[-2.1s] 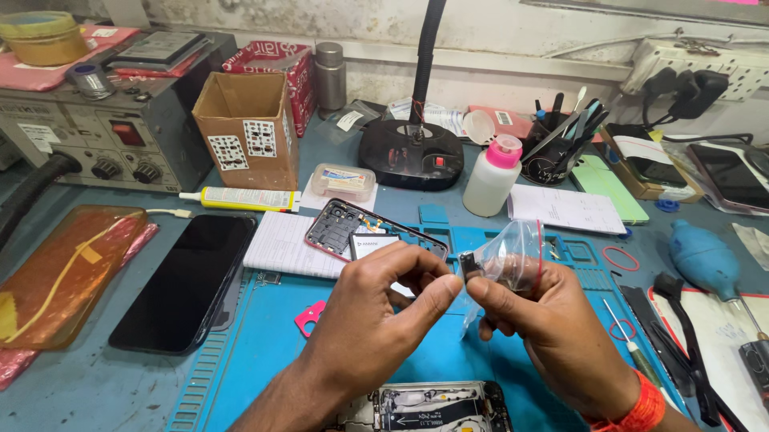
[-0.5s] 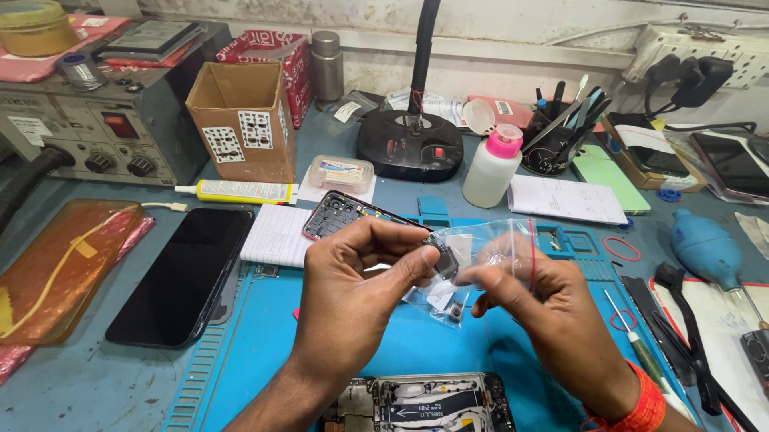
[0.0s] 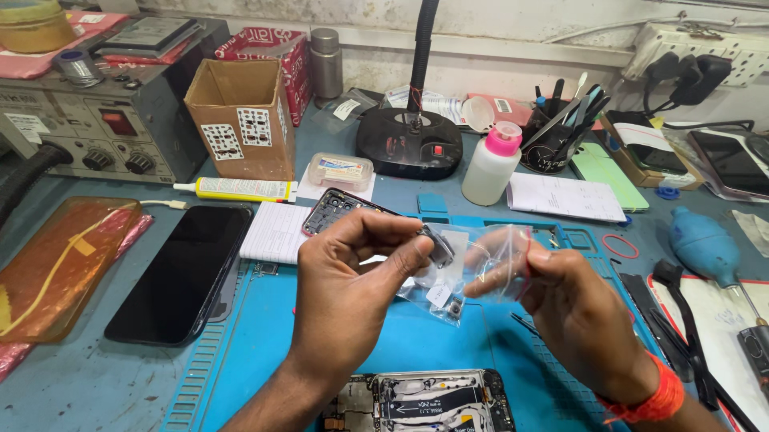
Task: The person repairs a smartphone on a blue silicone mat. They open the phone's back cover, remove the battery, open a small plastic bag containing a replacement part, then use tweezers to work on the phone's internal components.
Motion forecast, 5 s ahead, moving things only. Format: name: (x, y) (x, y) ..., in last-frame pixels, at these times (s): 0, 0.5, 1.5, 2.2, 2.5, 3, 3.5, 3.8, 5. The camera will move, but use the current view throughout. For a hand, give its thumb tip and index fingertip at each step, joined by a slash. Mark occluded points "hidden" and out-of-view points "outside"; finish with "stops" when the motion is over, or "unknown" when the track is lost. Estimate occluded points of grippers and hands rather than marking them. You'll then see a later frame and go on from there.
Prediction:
clear zip bag with red seal: (483, 257) (475, 250) (481, 263) (485, 251) (484, 251) (483, 251) (476, 245) (460, 242) (392, 225)
small black speaker module: (436, 246) (443, 245) (461, 266) (467, 248) (467, 246) (469, 245) (470, 246) (459, 256) (479, 285)
left hand: (427, 247)/(421, 234) (425, 243)/(421, 233) (445, 266)/(439, 257) (456, 279)/(447, 230) (453, 278)/(445, 234) (451, 273)/(447, 235) (425, 246)/(418, 217) (409, 234)/(401, 210) (403, 228)/(396, 189)
right hand: (537, 254)/(479, 269) (533, 234)/(495, 256) (485, 284)/(469, 282) (492, 265)/(477, 275) (490, 265)/(475, 276) (491, 266)/(474, 274) (491, 265)/(473, 267) (484, 270)/(466, 270) (505, 297)/(492, 263)

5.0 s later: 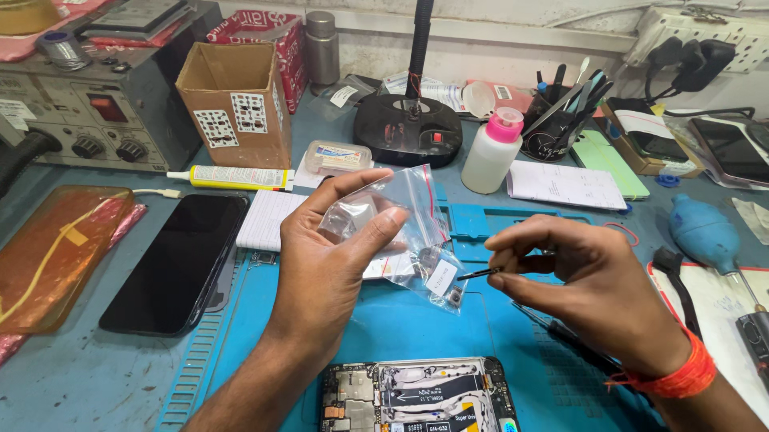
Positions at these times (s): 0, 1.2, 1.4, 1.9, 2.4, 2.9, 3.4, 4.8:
small black speaker module: (478, 274) (497, 247) (493, 249) (487, 266) (480, 275) (481, 280) (486, 269) (497, 315)
left hand: (402, 216)/(395, 177) (389, 219)/(377, 162) (389, 217)/(379, 164) (388, 217)/(374, 166) stops
right hand: (504, 285)/(491, 252) (499, 262)/(479, 222) (503, 259)/(481, 228) (501, 268)/(482, 247) (492, 278)/(464, 250) (492, 283)/(466, 259) (509, 258)/(472, 230) (515, 307)/(495, 303)

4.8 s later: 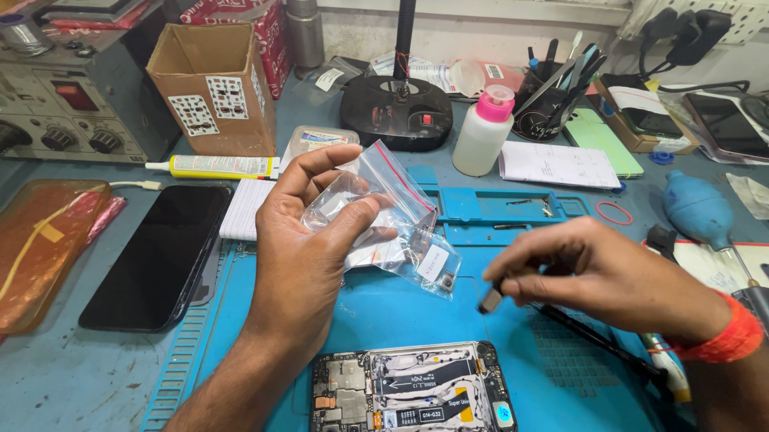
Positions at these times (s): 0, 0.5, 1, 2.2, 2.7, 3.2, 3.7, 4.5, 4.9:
small black speaker module: (491, 299) (513, 336) hidden hidden hidden hidden hidden hidden hidden
opened smartphone with exposed internals: (411, 389) (411, 389) (409, 391) (395, 382) (401, 382) (397, 387) (393, 385) stops
right hand: (509, 290)/(489, 287) (511, 320)/(497, 307) outside/(497, 377) (498, 418)/(477, 361) (506, 413)/(485, 358) (503, 429)/(484, 364) (494, 427)/(469, 355) (490, 420)/(472, 352) (491, 422)/(478, 353)

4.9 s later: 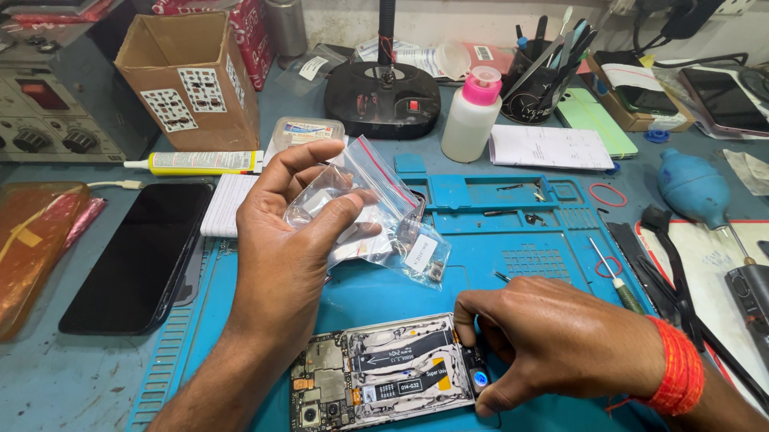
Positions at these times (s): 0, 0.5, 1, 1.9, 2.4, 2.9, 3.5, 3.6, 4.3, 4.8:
clear zip bag with red seal: (357, 190) (359, 191) (359, 191) (387, 224) (399, 240) (399, 242) (407, 280) (404, 284) (367, 252) (350, 269)
opened smartphone with exposed internals: (387, 373) (388, 372) (378, 382) (382, 383) (384, 383) (384, 386) (380, 387) (379, 388) (375, 386) (384, 387)
left hand: (360, 196)/(344, 147) (361, 199)/(346, 147) (361, 198)/(345, 148) (394, 221)/(394, 177) (411, 223)/(410, 197) (410, 228)/(409, 199) (425, 255)/(424, 238) (420, 264)/(418, 249) (355, 226)/(363, 202) (439, 392)/(424, 315)
right hand: (486, 409)/(473, 342) (486, 413)/(477, 343) (479, 406)/(493, 361) (490, 406)/(441, 332) (485, 416)/(462, 344) (486, 411)/(468, 346) (479, 424)/(472, 344) (479, 423)/(469, 345) (501, 262)/(491, 242) (491, 285)/(484, 268)

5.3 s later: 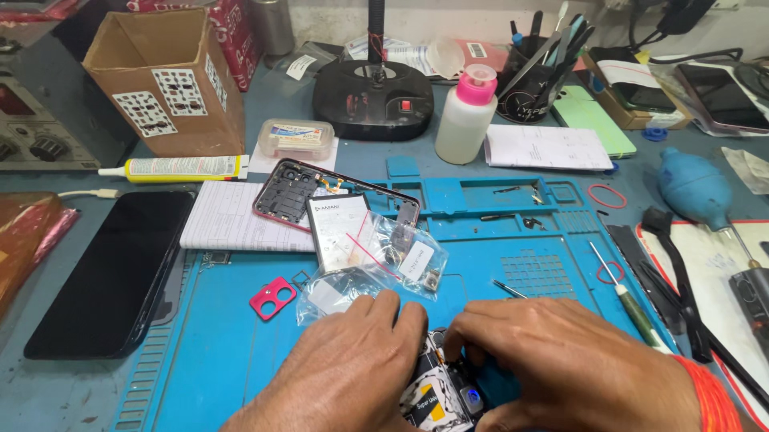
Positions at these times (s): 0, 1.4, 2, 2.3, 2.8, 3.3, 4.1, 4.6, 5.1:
opened smartphone with exposed internals: (390, 402) (382, 400) (364, 383) (367, 377) (373, 373) (381, 374) (386, 386) (389, 395) (396, 398)
black metal pry tool: (697, 332) (697, 332) (697, 332) (697, 332) (697, 332) (697, 332) (703, 302) (730, 367) outside
left hand: (406, 428)/(397, 342) (396, 416)/(407, 335) (383, 387)/(425, 337) (401, 428)/(425, 340) (410, 422)/(426, 337) (397, 392)/(431, 336) outside/(449, 346) outside/(450, 351) outside/(461, 353)
right hand: outside/(448, 341) outside/(466, 372) (526, 210)/(533, 209) (587, 220)/(589, 211) (636, 276)/(646, 265) (613, 259)/(623, 261) (658, 215)/(661, 222) (687, 324)/(688, 306) (576, 402)/(591, 377)

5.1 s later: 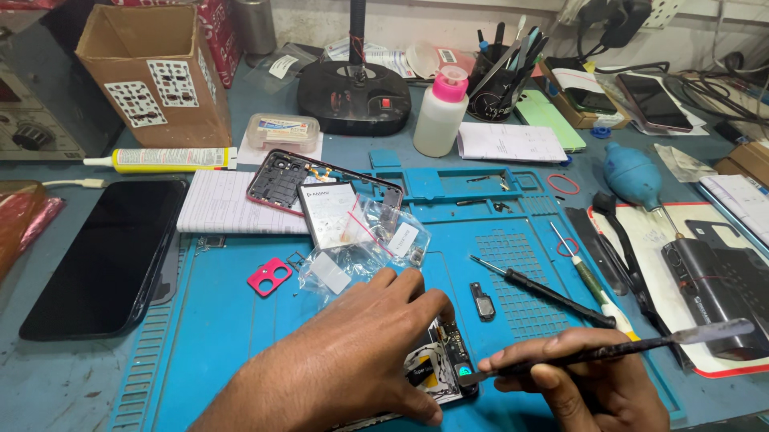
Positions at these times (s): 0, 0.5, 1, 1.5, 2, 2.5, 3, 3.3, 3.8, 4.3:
black metal pry tool: (607, 353) (589, 350) (559, 350) (526, 346) (511, 345) (510, 343) (490, 342) (452, 341) (489, 393) (630, 386)
left hand: (430, 431)/(441, 330) (436, 427)/(445, 323) (435, 426)/(446, 324) (434, 427)/(445, 324) (431, 426)/(438, 328) (425, 426)/(430, 332) (426, 427)/(431, 330) (418, 423)/(427, 339) (420, 417)/(435, 327) (416, 423)/(456, 304)
right hand: (543, 367)/(555, 344) (534, 372)/(538, 347) (508, 375)/(515, 348) (493, 378)/(493, 342) (482, 381)/(480, 343) (477, 380)/(477, 346) (468, 377)/(473, 349) (456, 378)/(460, 349) (512, 423)/(512, 406) (585, 382)/(587, 367)

